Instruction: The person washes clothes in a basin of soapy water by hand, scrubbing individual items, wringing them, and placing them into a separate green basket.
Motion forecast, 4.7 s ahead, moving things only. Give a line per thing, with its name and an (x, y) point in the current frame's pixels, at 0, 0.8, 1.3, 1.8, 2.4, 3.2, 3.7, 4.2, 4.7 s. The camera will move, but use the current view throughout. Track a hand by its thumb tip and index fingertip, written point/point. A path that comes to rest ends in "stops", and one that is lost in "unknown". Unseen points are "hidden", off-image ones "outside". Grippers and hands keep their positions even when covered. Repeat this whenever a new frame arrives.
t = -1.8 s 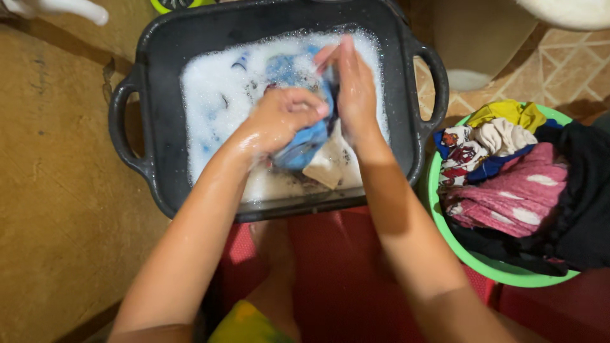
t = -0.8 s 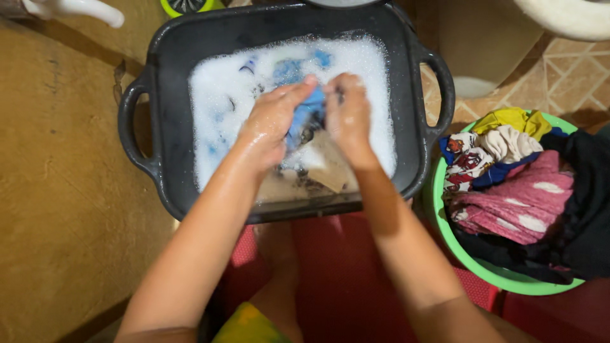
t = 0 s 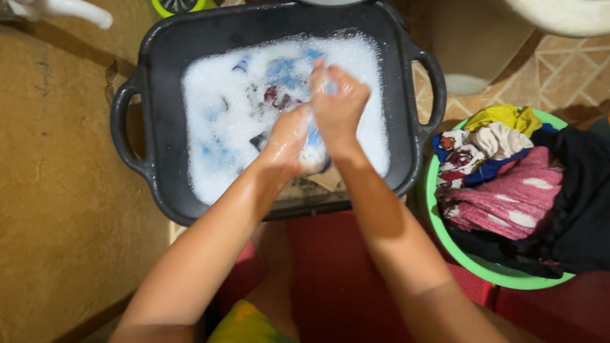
light blue garment: (315, 131) (333, 108) (313, 142) (336, 105) (304, 121) (326, 100) (290, 90) (292, 125) (308, 77)
left hand: (314, 99)/(326, 107) (299, 82)/(287, 111) (312, 100)/(325, 107) (297, 71)/(289, 101) (316, 86)/(338, 95) (295, 81)/(302, 94) (279, 63)/(275, 33) (324, 100)/(328, 96) (316, 89)/(321, 71)
right hand: (307, 72)/(304, 86) (385, 67)/(387, 80) (313, 67)/(315, 83) (415, 33)/(396, 47) (304, 78)/(302, 94) (400, 27)/(372, 61) (299, 114)/(303, 89) (277, 98)/(280, 113) (324, 102)/(312, 91)

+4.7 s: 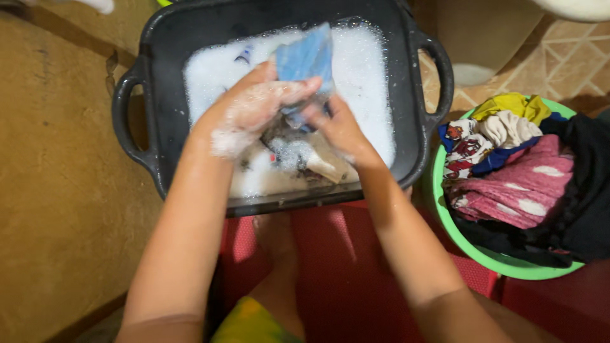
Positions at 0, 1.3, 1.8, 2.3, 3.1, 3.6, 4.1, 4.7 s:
light blue garment: (305, 71) (281, 99) (286, 122) (299, 111) (312, 126) (350, 126) (306, 103) (288, 135)
left hand: (313, 83)/(318, 65) (246, 58)/(261, 61) (301, 94)/(316, 104) (296, 74)/(295, 89) (324, 98)/(334, 113) (261, 48)/(271, 61) (279, 65)/(282, 74) (304, 108)/(312, 110)
right hand: (322, 98)/(310, 86) (289, 116)/(286, 109) (279, 104)/(277, 108) (349, 74)/(341, 80) (324, 67)/(323, 82) (369, 84)/(358, 94) (351, 76)/(346, 88) (281, 103)/(286, 114)

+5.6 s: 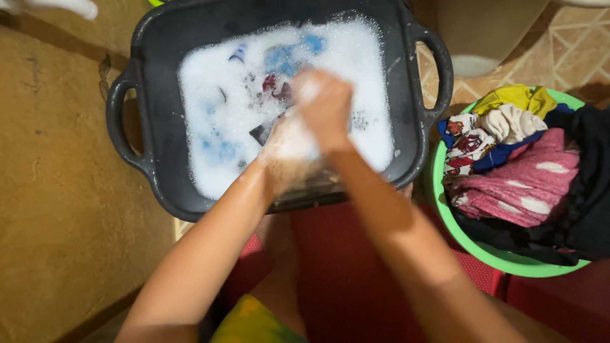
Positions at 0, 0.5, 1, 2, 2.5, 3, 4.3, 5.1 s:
light blue garment: (303, 119) (324, 114) (301, 112) (271, 76) (289, 131) (314, 94) (304, 63) hidden
left hand: (302, 97)/(309, 108) (325, 122)/(318, 121) (264, 61)/(282, 71) (230, 41)/(237, 45) (298, 98)/(309, 105) (314, 108)/(309, 112) (303, 41)/(304, 30) (271, 98)/(255, 85)
right hand: (292, 85)/(294, 82) (341, 47)/(345, 80) (323, 73)/(323, 66) (303, 112)/(298, 86) (298, 93)/(298, 101) (331, 103)/(329, 81) (292, 95)/(307, 53) (306, 42)/outside

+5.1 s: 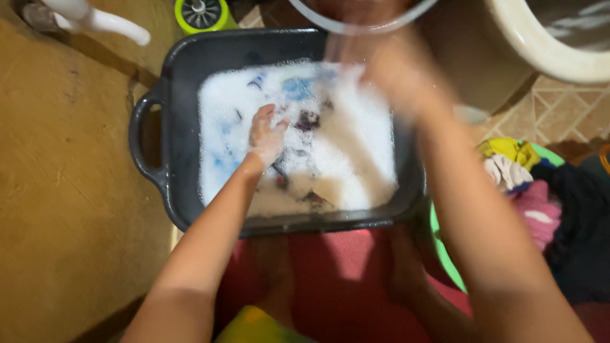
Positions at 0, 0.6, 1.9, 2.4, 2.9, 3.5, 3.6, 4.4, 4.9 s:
dark maroon garment: (306, 121) (306, 121) (337, 123) (350, 131) (333, 121) (308, 76) (312, 78) (304, 78) (303, 140)
white soap bar: (326, 189) hidden (391, 100) (390, 109) (393, 100) (339, 120) (339, 120) (343, 113) (331, 161)
left hand: (287, 120)/(274, 107) (295, 135)/(288, 111) (337, 133)/(336, 108) (353, 148)/(357, 128) (326, 93)/(338, 120) (310, 121)/(325, 79) (304, 125)/(321, 81) (279, 68)/(284, 40) (298, 112)/(312, 114)
right hand: (333, 78)/(367, 39) (329, 164)/(335, 152) (362, 111)/(355, 101) (373, 125)/(362, 105) (371, 96)/(371, 83) (322, 126)/(330, 89) (319, 121)/(326, 97) (352, 118)/(353, 115) (327, 110)/(307, 119)

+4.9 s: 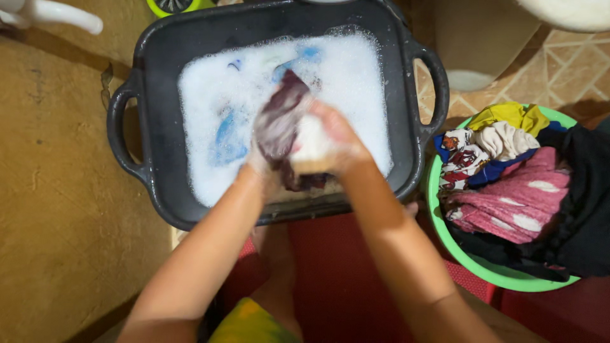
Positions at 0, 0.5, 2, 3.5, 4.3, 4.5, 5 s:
dark maroon garment: (281, 129) (306, 107) (304, 101) (254, 92) (312, 135) (291, 120) (288, 122)
white soap bar: (313, 148) (311, 138) hidden (282, 180) stops
left hand: (278, 100)/(293, 101) (306, 111)/(320, 119) (282, 70)/(303, 80) (245, 61)/(259, 59) (287, 102)/(307, 108) (290, 99)/(312, 108) (277, 82)/(292, 95)
right hand: (304, 95)/(283, 106) (308, 95)/(292, 100) (316, 91)/(296, 93) (270, 101)/(266, 93) (285, 102)/(288, 98) (287, 85)/(291, 90) (311, 87)/(333, 107)

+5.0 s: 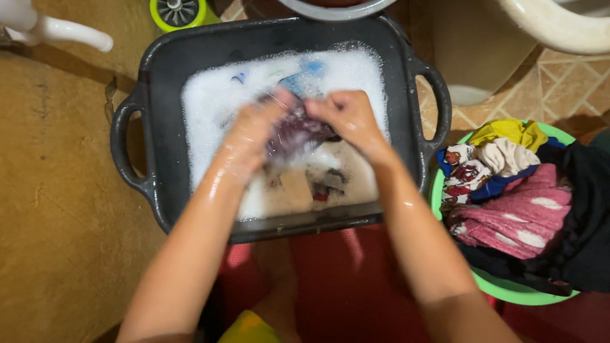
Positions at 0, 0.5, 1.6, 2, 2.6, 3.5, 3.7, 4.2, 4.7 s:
dark maroon garment: (295, 131) (306, 136) (299, 133) (302, 135) (301, 140) (279, 120) (281, 122) (294, 118) (319, 136)
left hand: (287, 92)/(300, 105) (295, 115)/(312, 123) (293, 117)/(308, 125) (306, 92)/(316, 106) (308, 117)/(319, 119) (262, 67)/(281, 83) (276, 85)/(281, 87) (281, 85)/(288, 79) (312, 111)/(331, 123)
right hand: (320, 97)/(341, 117) (285, 104)/(288, 109) (275, 103)/(286, 96) (313, 89)/(313, 88) (288, 106)/(292, 112) (304, 125)/(308, 115) (296, 99)/(289, 109) (312, 108)/(315, 118) (292, 100)/(304, 111)

